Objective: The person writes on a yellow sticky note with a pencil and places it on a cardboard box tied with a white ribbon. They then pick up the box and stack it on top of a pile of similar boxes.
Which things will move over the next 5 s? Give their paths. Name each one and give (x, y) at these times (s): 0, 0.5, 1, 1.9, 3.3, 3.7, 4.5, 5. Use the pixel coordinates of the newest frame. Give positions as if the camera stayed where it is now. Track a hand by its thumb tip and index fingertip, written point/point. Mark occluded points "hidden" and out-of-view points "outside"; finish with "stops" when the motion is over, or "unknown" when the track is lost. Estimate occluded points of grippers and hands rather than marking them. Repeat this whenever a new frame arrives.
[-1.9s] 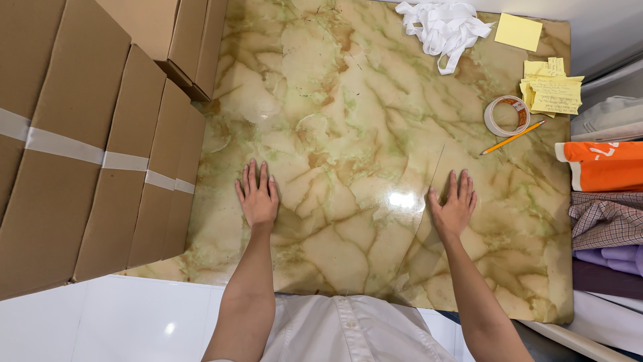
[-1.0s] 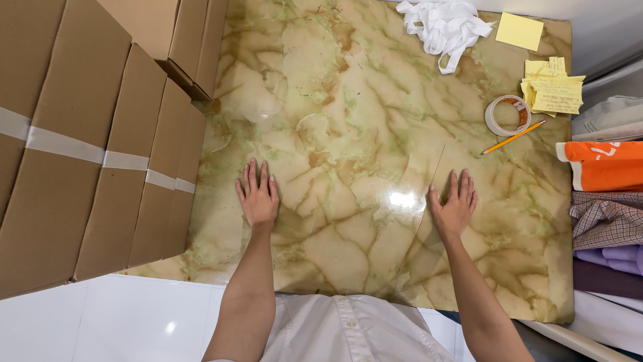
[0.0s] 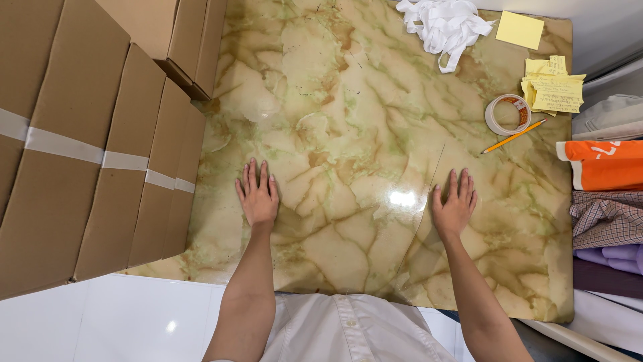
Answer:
right hand: (437, 187)/(453, 170) (438, 186)/(453, 170) (435, 186)/(453, 171) (391, 181)/(367, 188) (425, 187)/(428, 169) (427, 188)/(427, 170) (431, 188)/(434, 170) (432, 187)/(436, 170)

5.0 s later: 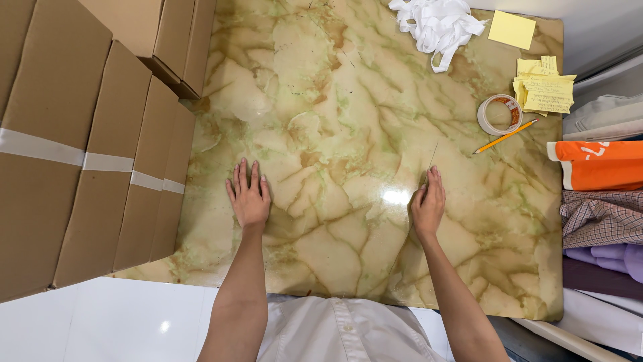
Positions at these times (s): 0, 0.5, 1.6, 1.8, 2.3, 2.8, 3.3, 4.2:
left hand: (263, 178)/(256, 162) (263, 178)/(256, 162) (284, 184)/(274, 170) (284, 185)/(274, 171) (283, 186)/(275, 171) (281, 184)/(275, 166) (317, 205)/(325, 185) outside
right hand: (424, 187)/(429, 170) (424, 188)/(427, 171) (406, 183)/(415, 174) (407, 183)/(416, 173) (407, 184)/(417, 173) (407, 184)/(415, 171) (365, 207)/(373, 182) outside/(325, 359)

